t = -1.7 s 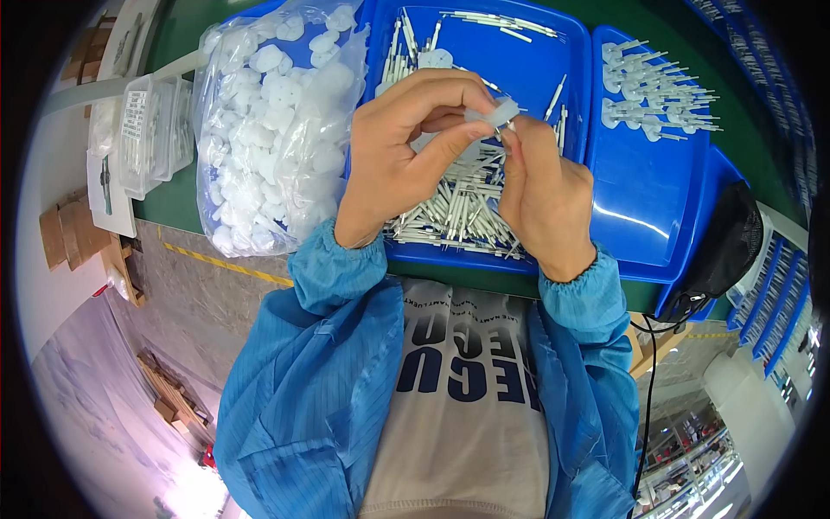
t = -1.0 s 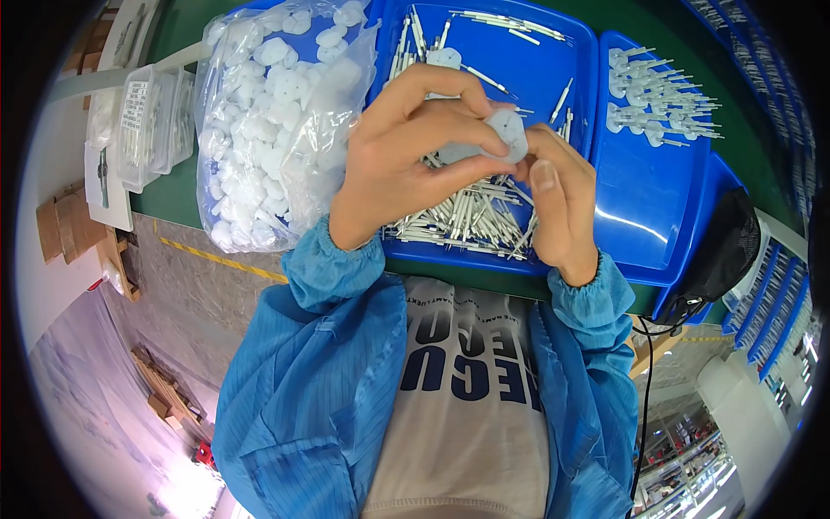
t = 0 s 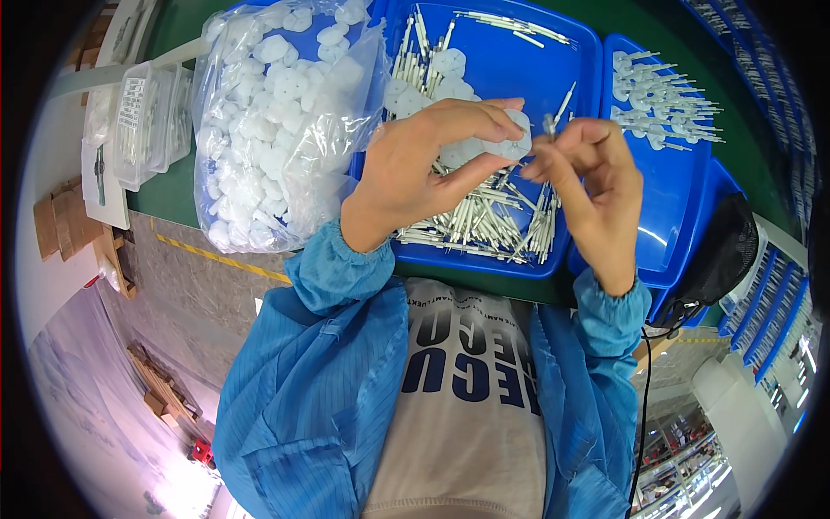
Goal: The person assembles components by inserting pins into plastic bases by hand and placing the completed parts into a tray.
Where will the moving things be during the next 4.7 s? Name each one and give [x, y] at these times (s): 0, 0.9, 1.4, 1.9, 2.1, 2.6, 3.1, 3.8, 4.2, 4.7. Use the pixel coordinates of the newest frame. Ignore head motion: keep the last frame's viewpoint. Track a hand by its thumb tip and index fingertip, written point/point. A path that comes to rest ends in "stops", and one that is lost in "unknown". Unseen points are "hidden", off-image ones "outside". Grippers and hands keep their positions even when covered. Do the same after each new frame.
white plastic base: [510, 134] [512, 153] [493, 122] [495, 92] [495, 93] [502, 101] [496, 118] [514, 159] [510, 149] [532, 171]
white pin with metal tip: hidden hidden [496, 172] [497, 144] [512, 144] [497, 153] [492, 169] hidden hidden hidden
white pin with metal tip: [550, 127] [566, 169] [542, 159] [525, 125] [533, 123] [523, 136] [512, 134] hidden hidden [549, 223]
left hand: [501, 157]/[493, 130] [500, 186]/[506, 144] [497, 150]/[491, 103] [471, 108]/[471, 73] [476, 109]/[474, 77] [478, 119]/[481, 84] [489, 141]/[485, 104] [509, 193]/[505, 149] [500, 185]/[505, 166] [528, 208]/[521, 157]
right hand: [543, 154]/[560, 139] [531, 167]/[529, 156] [541, 166]/[531, 156] [529, 135]/[521, 117] [523, 139]/[526, 129] [513, 149]/[515, 141] [503, 152]/[500, 149] [500, 183]/[509, 160] [518, 182]/[524, 161] [552, 170]/[572, 115]

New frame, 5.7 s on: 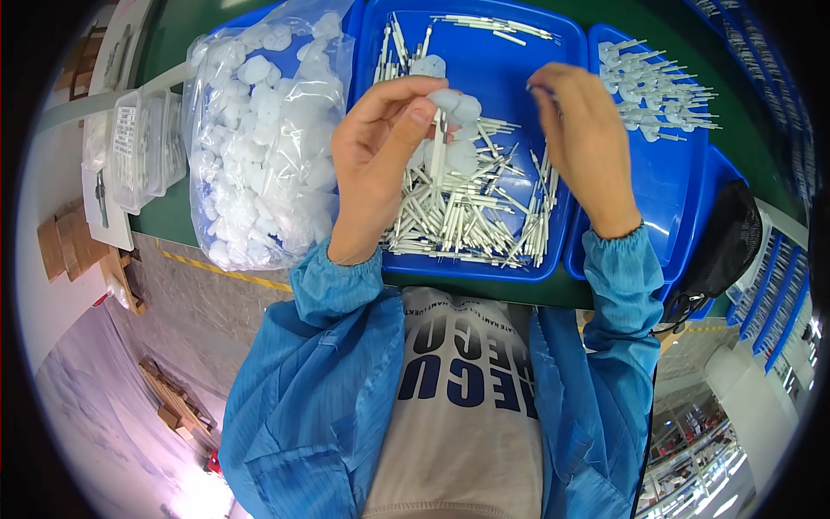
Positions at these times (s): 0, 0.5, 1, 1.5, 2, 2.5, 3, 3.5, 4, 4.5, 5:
white plastic base: [454, 105] [455, 109] [463, 119] [460, 118] [452, 111] [440, 104] [454, 107] [452, 114] [463, 113] [458, 108] [465, 116]
white pin with metal tip: [436, 153] [447, 160] [453, 172] [449, 167] [443, 159] [433, 152] [452, 156] [439, 160] [453, 159] [475, 155] [458, 166]
white pin with metal tip: [442, 153] [451, 160] [459, 171] [454, 167] [446, 159] [436, 152] [456, 156] [445, 160] [456, 159] [480, 154] [466, 165]
white pin with metal tip: hidden hidden [515, 116] [500, 105] [499, 107] [573, 75] [615, 182] [610, 176] [605, 171] [482, 135] [485, 142]
white pin with metal tip: hidden hidden hidden [513, 136] [515, 137] [555, 124] [489, 141] hidden hidden hidden hidden
left hand: [421, 106]/[433, 83] [433, 117]/[438, 90] [449, 125]/[453, 98] [440, 120]/[446, 97] [430, 114]/[436, 90] [416, 108]/[421, 85] [429, 113]/[436, 88] [417, 114]/[428, 93] [436, 117]/[443, 93] [434, 116]/[438, 90] [446, 127]/[449, 101]
right hand: [532, 103]/[537, 90] [532, 180]/[539, 186] [526, 143]/[540, 139] [535, 140]/[542, 135] [541, 145]/[553, 137] [531, 132]/[544, 122] [488, 161]/[490, 138] [611, 168]/[610, 159] [584, 181]/[599, 160] [485, 148]/[491, 140] [485, 155]/[491, 153]

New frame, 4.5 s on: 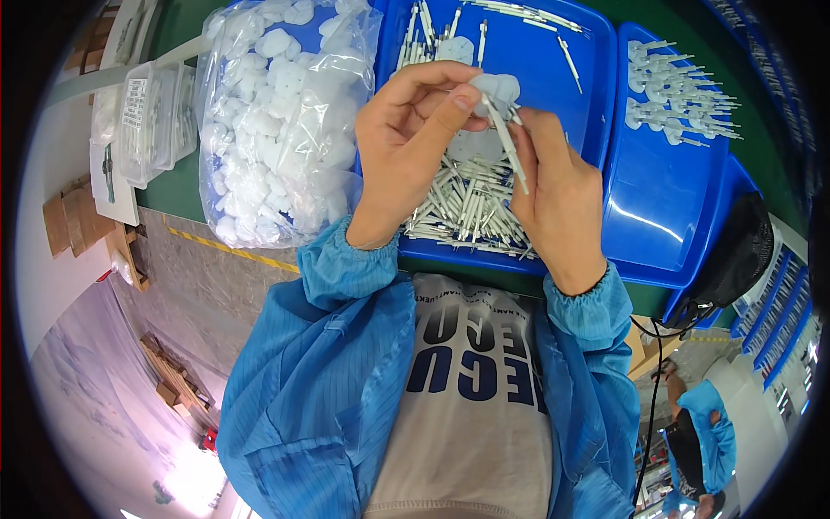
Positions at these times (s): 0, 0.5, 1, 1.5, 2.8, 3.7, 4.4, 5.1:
white plastic base: [494, 90] [501, 99] [504, 104] [510, 118] [581, 159] [691, 140] stops
white pin with metal tip: [506, 140] [488, 150] [484, 162] [480, 175] [593, 206] hidden hidden hidden
white pin with metal tip: [511, 140] [496, 149] [515, 157] hidden [603, 203] hidden hidden hidden
white pin with metal tip: [517, 119] [520, 127] [521, 122] [528, 132] [617, 201] hidden hidden hidden
left hand: [466, 97]/[472, 71] [478, 109]/[483, 82] [496, 123]/[496, 90] [495, 133]/[495, 101] [576, 186]/[559, 131] [488, 122]/[491, 80] [463, 86]/[462, 50] [468, 67]/[471, 45]
right hand: [515, 135]/[523, 127] [516, 142]/[522, 141] [522, 130]/[528, 127] [511, 148]/[521, 145] [560, 177]/[589, 133] [564, 137]/[565, 117] [484, 220]/[488, 200] [460, 246]/[462, 227]

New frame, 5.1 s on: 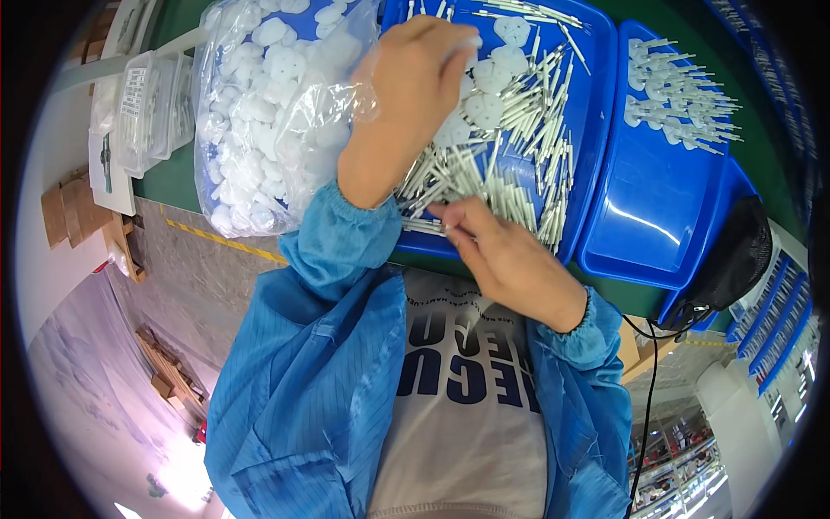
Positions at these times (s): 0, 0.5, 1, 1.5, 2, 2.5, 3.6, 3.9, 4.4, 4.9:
white plastic base: [467, 52] [470, 93] [490, 94] [495, 91] [495, 93] [499, 105] [503, 126] [495, 135] [510, 148] [515, 128]
white pin with metal tip: hidden [547, 110] [528, 131] [528, 135] [521, 137] [520, 121] hidden hidden hidden [521, 189]
left hand: [463, 60]/[466, 38] [453, 87]/[460, 85] [483, 101]/[483, 60] [482, 101]/[478, 68] [488, 109]/[477, 77] [489, 121]/[489, 87] [493, 151]/[498, 112] [490, 153]/[513, 127] [505, 181]/[504, 164] [512, 155]/[511, 108]
right hand: [452, 240]/[454, 221] [542, 118]/[544, 105] [517, 134]/[522, 122] [506, 134]/[520, 122] [506, 140]/[513, 136] [527, 139]/[512, 158] [522, 156]/[522, 129] [500, 177]/[502, 155] [513, 180]/[511, 169] [526, 99]/[530, 90]

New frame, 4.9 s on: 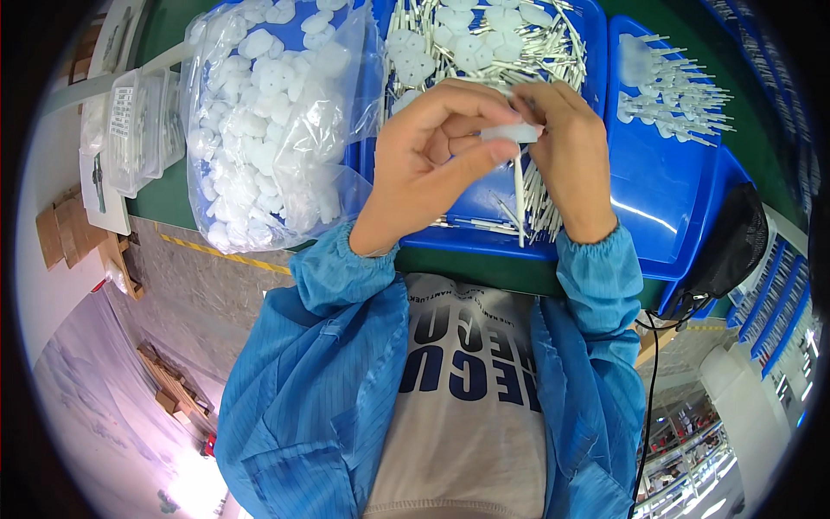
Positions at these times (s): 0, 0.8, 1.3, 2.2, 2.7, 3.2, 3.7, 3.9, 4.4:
white plastic base: [511, 134] [493, 96] [494, 100] [496, 118] [497, 135] [500, 133] [501, 139] [491, 109] [483, 90]
white pin with metal tip: [519, 195] [495, 150] [481, 152] [501, 167] [473, 191] [481, 191] [490, 191] [482, 164] [479, 148]
white pin with metal tip: hidden [518, 126] [528, 149] [516, 128] [517, 147] [518, 168] [518, 191] [508, 158] [488, 138]
white pin with metal tip: hidden hidden hidden hidden hidden hidden hidden [530, 88] [505, 118]
left hand: [508, 161]/[506, 114] [468, 105]/[475, 85] [466, 108]/[473, 82] [490, 134]/[489, 103] [485, 153]/[488, 125] [488, 160]/[492, 131] [498, 165]/[505, 138] [486, 124]/[487, 97] [452, 92]/[460, 73]
right hand: [519, 101]/[522, 92] [511, 142]/[514, 133] [510, 152]/[513, 148] [513, 140]/[514, 139] [505, 163]/[506, 147] [507, 161]/[513, 134] [558, 90]/[563, 80] [540, 99]/[544, 90] [502, 137]/[507, 133]

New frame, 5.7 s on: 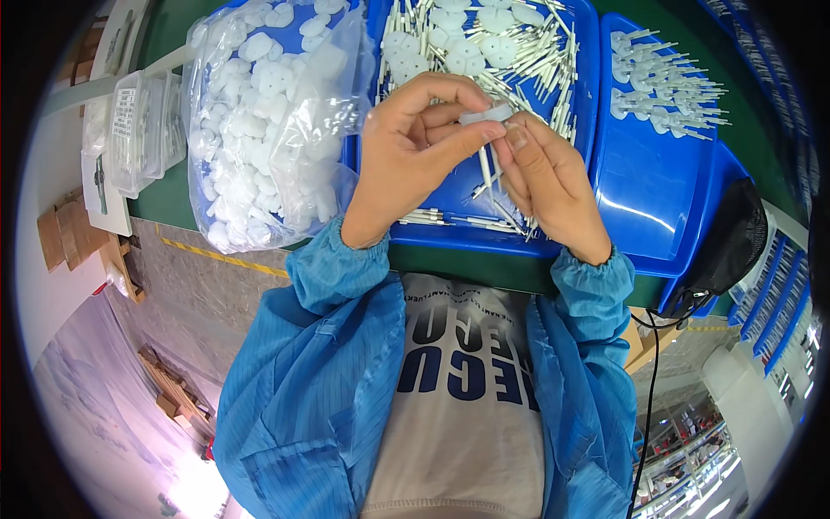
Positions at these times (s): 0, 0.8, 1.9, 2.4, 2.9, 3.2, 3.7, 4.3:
white plastic base: [486, 115] [490, 150] [498, 141] [501, 155] [503, 150] [504, 153] [621, 161] [688, 135]
white pin with metal tip: [485, 169] hidden hidden hidden hidden hidden [636, 210] [707, 144]
white pin with metal tip: [497, 166] hidden hidden hidden hidden hidden [646, 205] [709, 135]
white pin with metal tip: [507, 126] hidden hidden hidden hidden hidden [655, 201] [708, 130]
left hand: [485, 134]/[480, 104] [498, 184]/[493, 149] [499, 163]/[506, 133] [501, 186]/[504, 173] [497, 177]/[482, 152] [497, 179]/[485, 143] [549, 194]/[521, 68] [528, 98]/[534, 28]
right hand: [508, 139]/[494, 158] [486, 176]/[499, 162] [510, 174]/[513, 156] [511, 180]/[511, 167] [537, 172]/[541, 155] [530, 181]/[534, 158] [586, 173]/[621, 140] [701, 156]/[711, 143]

